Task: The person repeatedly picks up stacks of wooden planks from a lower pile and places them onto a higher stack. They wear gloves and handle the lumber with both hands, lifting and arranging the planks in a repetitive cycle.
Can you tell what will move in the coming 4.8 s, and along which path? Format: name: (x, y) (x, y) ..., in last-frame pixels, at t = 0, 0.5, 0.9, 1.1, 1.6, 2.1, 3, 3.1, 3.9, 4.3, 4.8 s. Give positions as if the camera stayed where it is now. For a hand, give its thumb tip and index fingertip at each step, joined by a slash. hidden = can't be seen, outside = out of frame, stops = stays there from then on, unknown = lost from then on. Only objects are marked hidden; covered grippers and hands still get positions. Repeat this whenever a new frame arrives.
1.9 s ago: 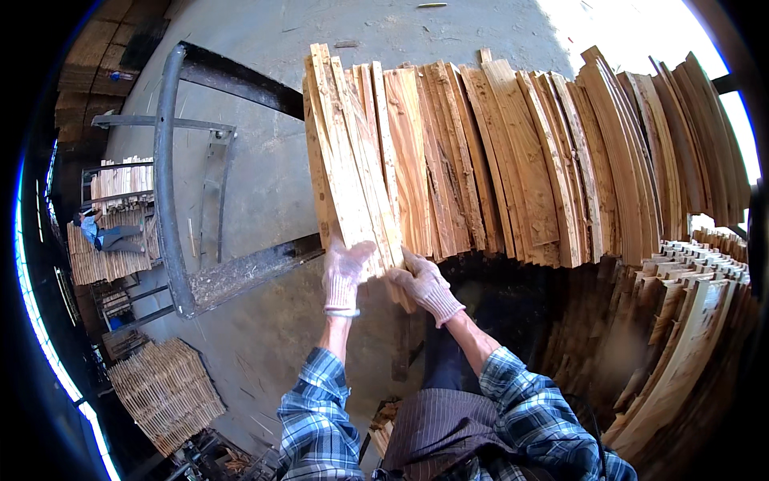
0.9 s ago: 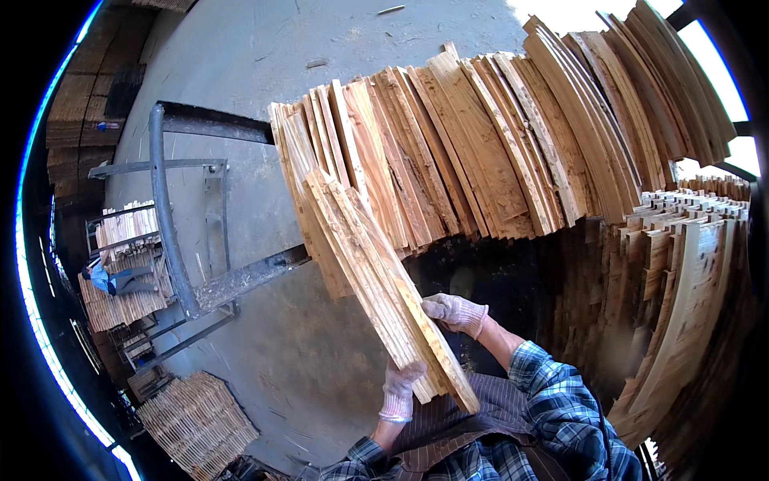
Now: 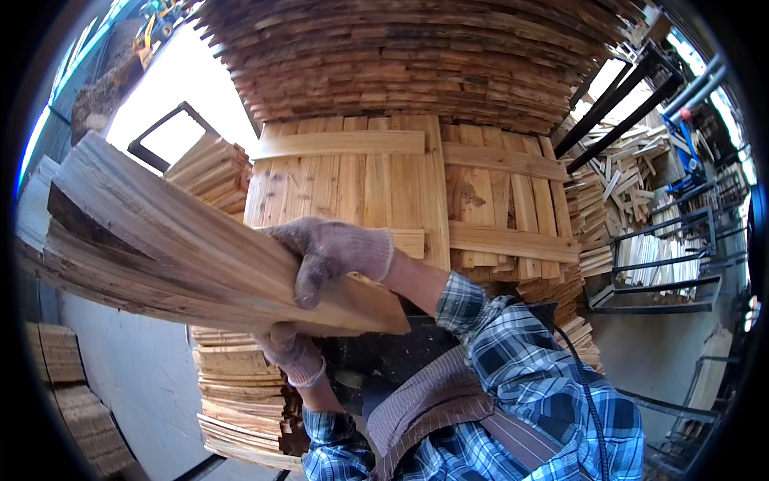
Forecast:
bundle of pale wooden planks: (210, 259) (380, 94) (489, 180) (484, 207) (476, 201) (468, 195) (446, 209) (453, 206) (488, 216) (531, 210) (511, 207)
left hand: (281, 317)/(261, 306) (408, 181)/(404, 173) (489, 190)/(478, 190) (481, 221)/(470, 216) (464, 218)/(454, 211) (470, 218)/(461, 210) (380, 243)/(374, 234) (383, 240)/(376, 232) (502, 249)/(494, 246) (549, 238)/(538, 226) (535, 233)/(526, 219)
right hand: (310, 317)/(237, 252) (453, 155)/(436, 150) (518, 172)/(503, 176) (499, 200)/(506, 191) (521, 212)/(532, 195) (537, 217)/(551, 198) (496, 195)/(522, 180) (495, 194)/(517, 180) (488, 229)/(501, 204) (542, 211)/(540, 197) (548, 217)/(559, 199)

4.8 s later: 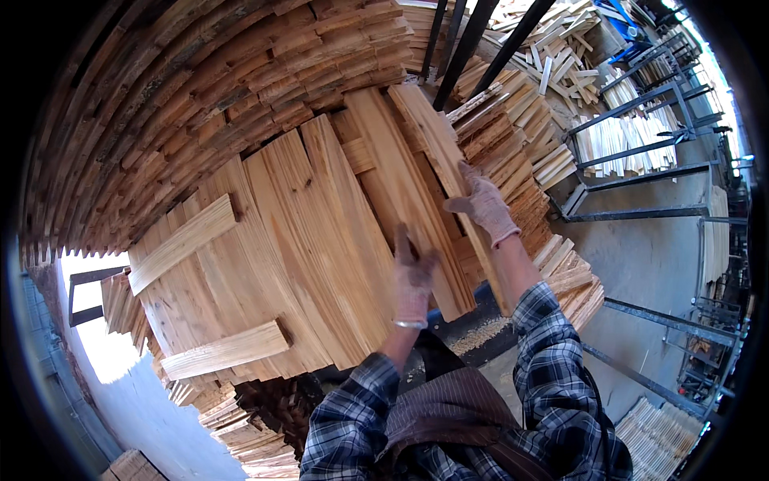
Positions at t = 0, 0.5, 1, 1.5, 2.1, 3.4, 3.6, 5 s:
bundle of pale wooden planks: (384, 216) (377, 224) (375, 225) (377, 223) (365, 228) hidden hidden hidden
left hand: (426, 249)/(408, 230) (359, 345)/(378, 334) (367, 338)/(378, 326) (443, 305)/(451, 307) (430, 329)/(441, 326) (334, 480)/outside outside/(346, 480) (303, 480)/outside
right hand: (450, 202)/(462, 164) (449, 203)/(446, 176) (451, 194)/(452, 172) (452, 193)/(453, 172) (443, 186)/(450, 166) (301, 456)/(292, 445) (302, 470)/(297, 459) (294, 473)/(290, 459)

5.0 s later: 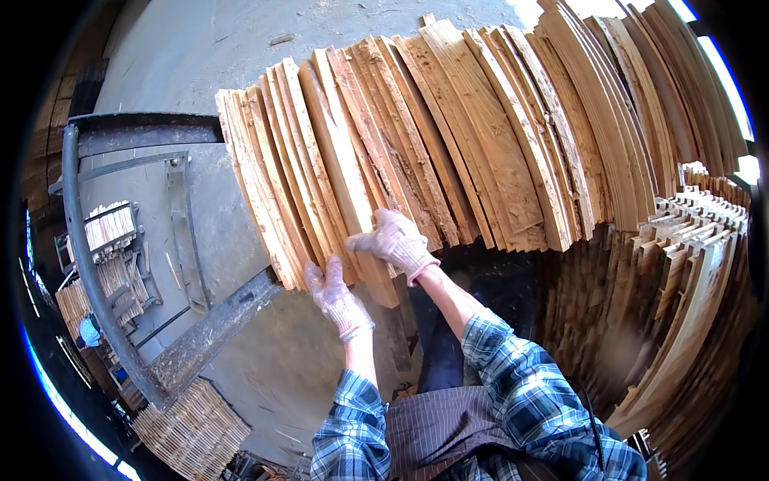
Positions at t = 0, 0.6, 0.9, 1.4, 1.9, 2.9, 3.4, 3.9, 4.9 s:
bundle of narrow wooden planks: (318, 174) (335, 151) (337, 158) (382, 225) (434, 296) (667, 356) (664, 315) (664, 310) (674, 336)
wide orange-toned plank: (346, 180) (361, 123) (372, 131) (406, 219) (457, 304) (665, 388) (619, 450) (608, 437) (599, 445)
left hand: (336, 259)/(312, 261) (364, 246)/(356, 237) (371, 197)/(343, 198) (393, 272)/(370, 260) (437, 335)/(415, 310) (653, 385)/(678, 355) (667, 364)/(684, 330) (670, 367)/(687, 341) (662, 375)/(687, 350)
right hand: (356, 239)/(379, 216) (382, 215)/(404, 188) (397, 203)/(418, 174) (425, 263)/(427, 246) (462, 311)/(452, 297) (665, 388)/(659, 381) (608, 449)/(611, 450) (601, 438)/(602, 438) (652, 395)/(660, 389)

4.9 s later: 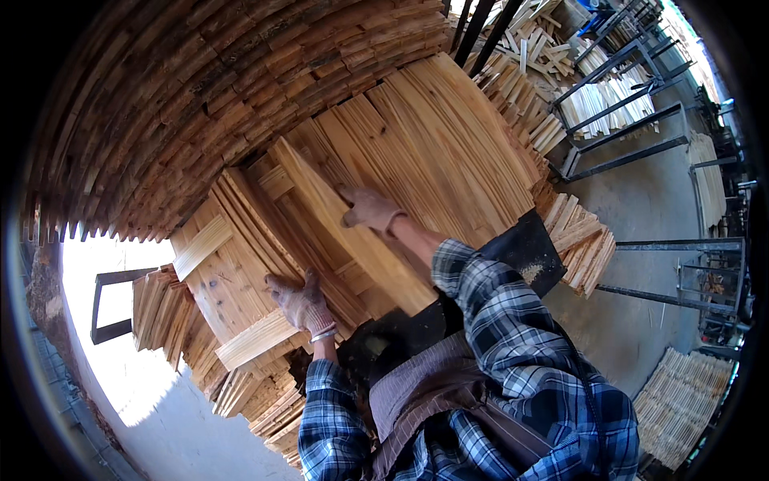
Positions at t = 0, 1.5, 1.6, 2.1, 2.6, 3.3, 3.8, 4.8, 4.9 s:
bundle of narrow wooden planks: (282, 253) (268, 246) (276, 254) (279, 261) (282, 255) (277, 260) (278, 264) (229, 290) (229, 293)
narrow wooden plank: (354, 226) (397, 108) stops
narrow reddish-grained plank: hidden (297, 241) (335, 228) (462, 224) (465, 214) (447, 218) stops
left hand: (311, 273)/(266, 278) (318, 270)/(269, 279) (318, 270)/(271, 276) (304, 277)/(261, 283) (278, 280)/(253, 287) (291, 283)/(262, 286) (285, 295)/(249, 295) (210, 304)/(206, 303) (208, 307)/(203, 307)
right hand: (346, 222)/(340, 184) (293, 253)/(297, 208) (332, 244)/(326, 200) (471, 222)/(441, 209) (461, 218)/(439, 208) (319, 242)/(324, 229) (322, 251)/(324, 232) (257, 266)/(258, 269) (252, 273)/(252, 272)

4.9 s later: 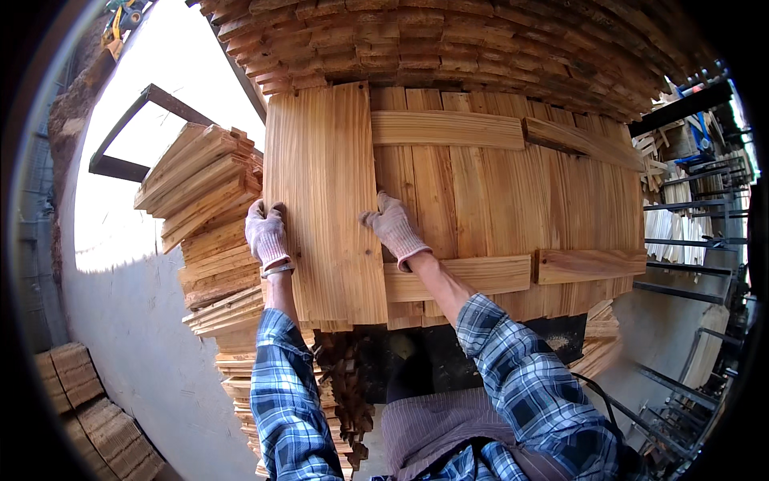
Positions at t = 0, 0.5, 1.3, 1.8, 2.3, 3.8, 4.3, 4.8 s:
bundle of rough-edged wooden planks: hidden hidden (264, 388) (259, 380) (251, 411) (418, 374) (508, 212) (502, 219)
left hand: (275, 205)/(267, 201) (277, 205)/(256, 206) (412, 426)/(404, 426) (315, 362)/(315, 370) (292, 426)/(293, 418) (448, 432)/(416, 401) (450, 279)/(441, 273) (459, 277)/(440, 237)
right hand: (367, 200)/(364, 198) (366, 202)/(364, 198) (362, 372)/(344, 343) (315, 326)/(317, 329) (308, 373)/(323, 378) (441, 380)/(412, 354) (492, 221)/(503, 209) (516, 218)/(519, 211)

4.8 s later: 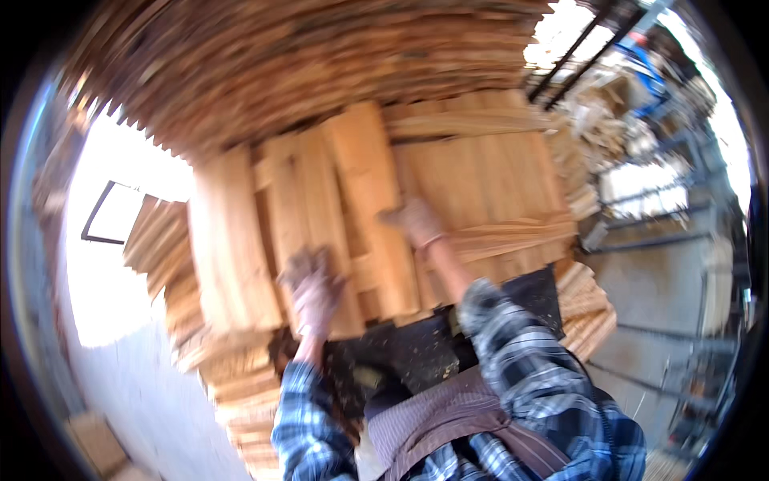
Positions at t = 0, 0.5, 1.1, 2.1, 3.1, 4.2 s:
bundle of rough-edged wooden planks: (342, 222) (332, 230) (327, 223) (324, 223) (326, 233) (326, 233)
bundle of wide wooden planks: hidden hidden hidden hidden (269, 413) (297, 428)
left hand: (341, 281)/(315, 251) (273, 272)/(244, 263) (273, 273)/(244, 263) (276, 270)/(245, 262) (297, 416)/(302, 423) (318, 453)/(326, 441)
right hand: (375, 216)/(386, 209) (373, 217)/(385, 208) (385, 206)/(388, 201) (370, 216)/(385, 175) (299, 360)/(307, 363) (302, 417)/(314, 419)

